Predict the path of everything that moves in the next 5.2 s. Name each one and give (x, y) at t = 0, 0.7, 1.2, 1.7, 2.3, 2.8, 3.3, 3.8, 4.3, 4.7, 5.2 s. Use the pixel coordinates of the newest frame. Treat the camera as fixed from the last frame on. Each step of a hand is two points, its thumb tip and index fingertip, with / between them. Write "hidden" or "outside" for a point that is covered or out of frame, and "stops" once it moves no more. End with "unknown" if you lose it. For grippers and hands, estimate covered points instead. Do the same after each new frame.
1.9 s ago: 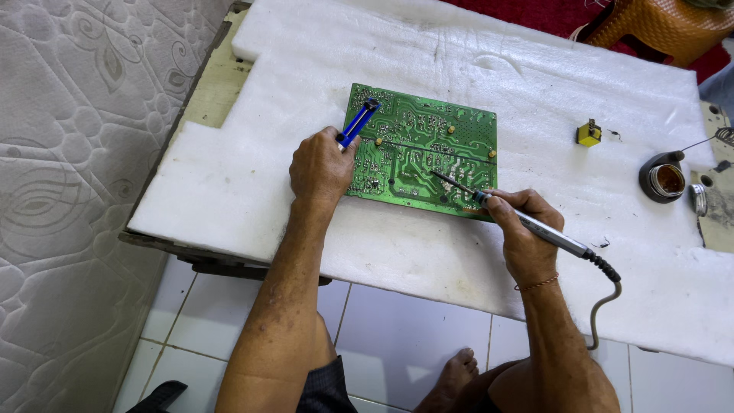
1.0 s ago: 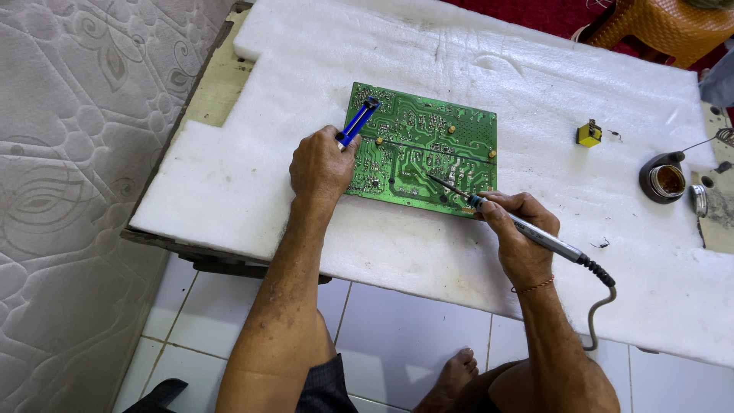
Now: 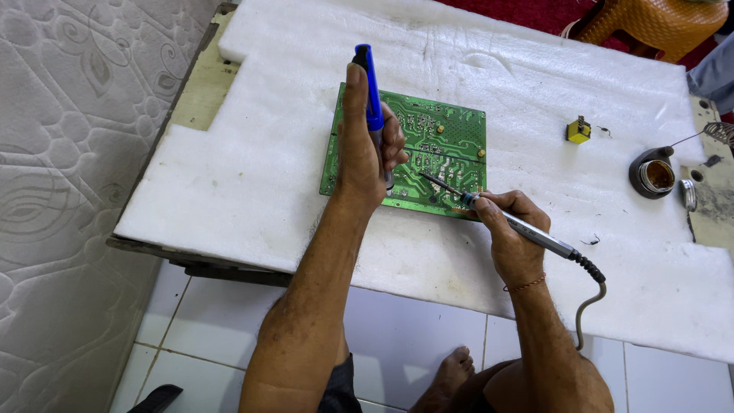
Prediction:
blue desoldering pump: (375, 124) (368, 109) (393, 107) (399, 115) (399, 118) (384, 118) (388, 121) (385, 120) (380, 127) (378, 126) (375, 123)
gray corded soldering iron: (503, 217) (499, 214) (500, 214) (502, 209) (492, 209) (485, 211) (485, 211) (486, 211) (486, 211) (487, 212) (477, 215)
left hand: (355, 79)/(383, 121) (353, 82)/(378, 105) (414, 98)/(409, 107) (420, 106)/(412, 113) (421, 108)/(414, 115) (405, 108)/(401, 114) (409, 110)/(404, 118) (406, 109)/(404, 115) (402, 117)/(400, 123) (398, 115)/(395, 121) (395, 113)/(392, 120)
right hand: (479, 201)/(479, 204) (475, 198)/(478, 196) (476, 200)/(480, 197) (480, 197)/(484, 195) (472, 196)/(476, 196) (465, 203)/(472, 198) (467, 203)/(472, 201) (467, 203)/(472, 202) (467, 205)/(473, 200) (464, 205)/(470, 199) (456, 203)/(465, 202)

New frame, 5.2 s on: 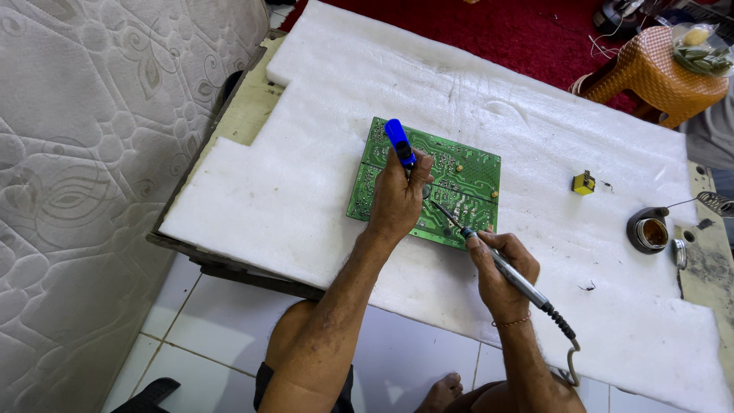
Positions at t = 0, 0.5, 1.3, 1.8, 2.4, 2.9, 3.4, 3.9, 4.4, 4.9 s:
gray corded soldering iron: (489, 252) (484, 263) (476, 266) (470, 266) (465, 268) (468, 268) (470, 269) (469, 269) stops
left hand: (428, 156)/(423, 160) (426, 158)/(422, 162) (435, 168)/(425, 165) stops
right hand: (471, 239)/(479, 239) (471, 247)/(476, 246) (468, 255)/(473, 253) (461, 258)/(468, 257) (455, 260)/(461, 260) (459, 258)/(465, 256) (461, 259)/(467, 259) (459, 258)/(466, 257) (460, 258)/(467, 256) (453, 258)/(461, 259)

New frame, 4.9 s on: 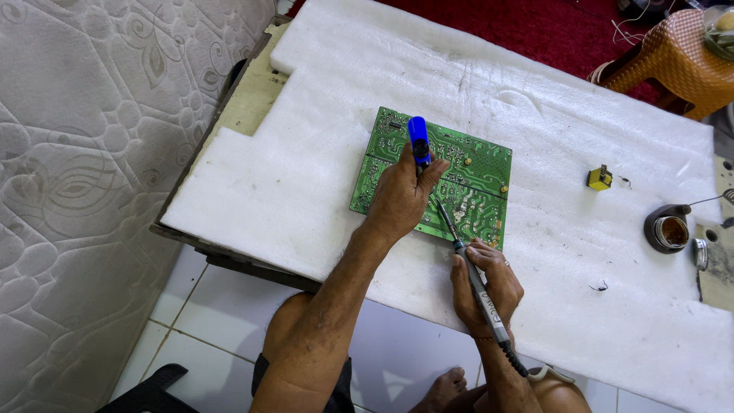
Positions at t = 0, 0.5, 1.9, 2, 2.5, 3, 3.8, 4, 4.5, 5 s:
gray corded soldering iron: (469, 267) (475, 267) (477, 268) (478, 268) (483, 265) (480, 266) (477, 268) (482, 267) (496, 268) (489, 264)
right hand: (458, 257)/(467, 257) (465, 256)/(473, 256) (467, 254)/(473, 253) (467, 253)/(474, 252) (474, 251)/(481, 250) (471, 253)/(477, 253) (467, 255)/(474, 254) (473, 254)/(479, 255) (488, 251)/(494, 252) (480, 250)/(487, 251)

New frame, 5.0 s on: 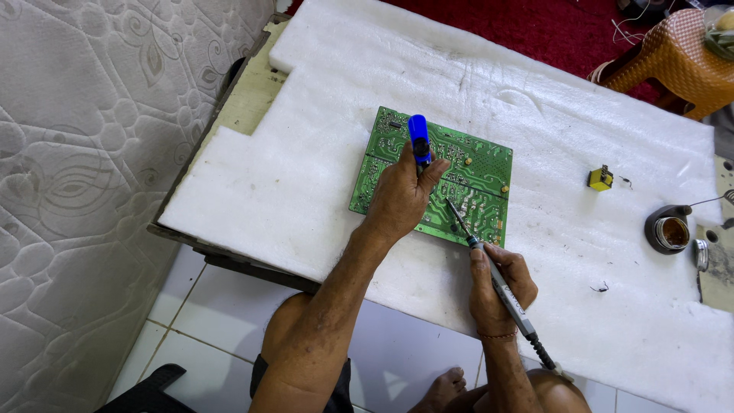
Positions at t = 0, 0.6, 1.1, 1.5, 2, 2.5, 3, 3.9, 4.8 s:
blue desoldering pump: (422, 158) (423, 158) (426, 160) (437, 184) (508, 274) (491, 268) (463, 244) (477, 248) (508, 274)
gray corded soldering iron: (489, 264) (485, 265) (487, 264) (521, 271) (538, 280) (522, 265) (487, 228) (501, 233) (530, 252)
left hand: (444, 158)/(432, 159) (445, 158)/(433, 159) (450, 161)/(436, 163) (469, 191)/(468, 192) (535, 278)/(508, 304) (535, 266)/(532, 277) (495, 224)/(500, 242) (509, 231)/(513, 237) (568, 282)/(565, 277)
right hand: (480, 249)/(487, 250) (475, 252)/(484, 250) (477, 250)/(485, 248) (510, 251)/(551, 238) (576, 283)/(581, 244) (532, 286)/(515, 237) outside/(524, 399) outside (559, 268)/(591, 251)

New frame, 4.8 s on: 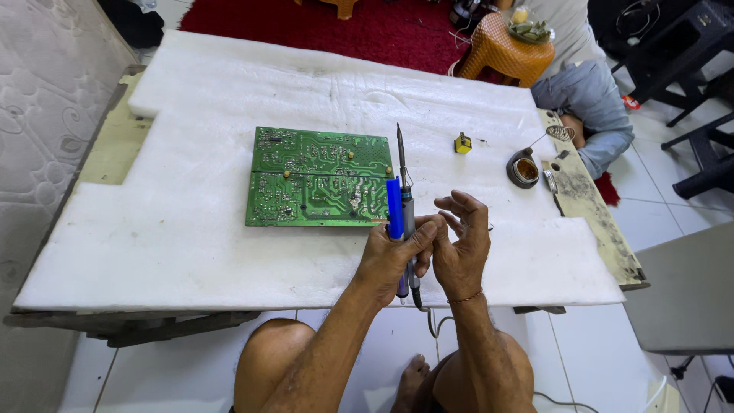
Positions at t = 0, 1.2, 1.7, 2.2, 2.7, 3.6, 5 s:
blue desoldering pump: (397, 235) (399, 244) (404, 249) (399, 243) (433, 260) (408, 260) (404, 267)
gray corded soldering iron: (407, 210) (413, 222) (420, 225) (409, 219) (445, 231) (420, 233) (421, 243)
left hand: (441, 223)/(441, 222) (443, 251)/(444, 246) (445, 262)/(445, 257) (442, 245)/(439, 245) (474, 259)/(472, 243) (458, 259)/(453, 251) (444, 280)/(446, 276)
right hand: (433, 215)/(454, 195) (441, 241)/(449, 200) (443, 253)/(444, 202) (525, 224)/(447, 195) (498, 236)/(436, 189) (458, 247)/(463, 189) (452, 279)/(437, 198)

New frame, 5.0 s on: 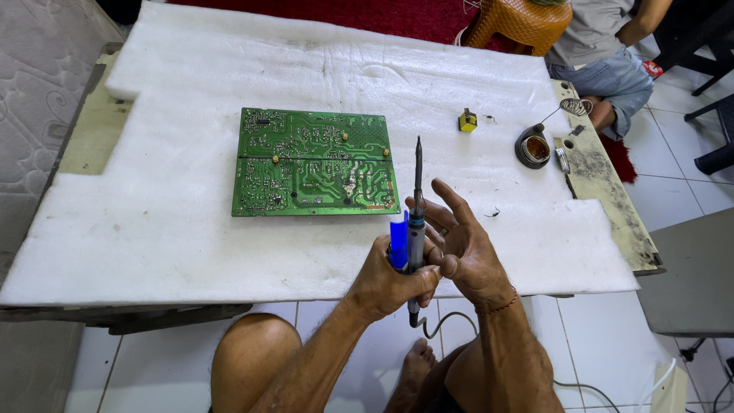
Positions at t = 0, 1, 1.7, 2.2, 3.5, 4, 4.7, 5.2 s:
blue desoldering pump: (398, 259) (391, 247) (393, 252) (390, 257) (397, 254) (377, 243) (351, 230) (409, 248)
gray corded soldering iron: (416, 233) (404, 222) (410, 226) (408, 235) (411, 227) (389, 221) (358, 213) (406, 213)
left hand: (441, 273)/(443, 268) (441, 245)/(446, 240) (441, 268)/(444, 260) (432, 273)/(435, 266) (448, 242)/(449, 232) (434, 240)/(426, 236) (369, 204)/(390, 194) (451, 242)/(447, 241)
right hand: (448, 274)/(434, 182) (441, 235)/(467, 172) (447, 264)/(436, 182) (436, 273)/(434, 184) (461, 230)/(426, 187) (440, 221)/(465, 179) (414, 327)/(415, 281) (461, 299)/(455, 289)

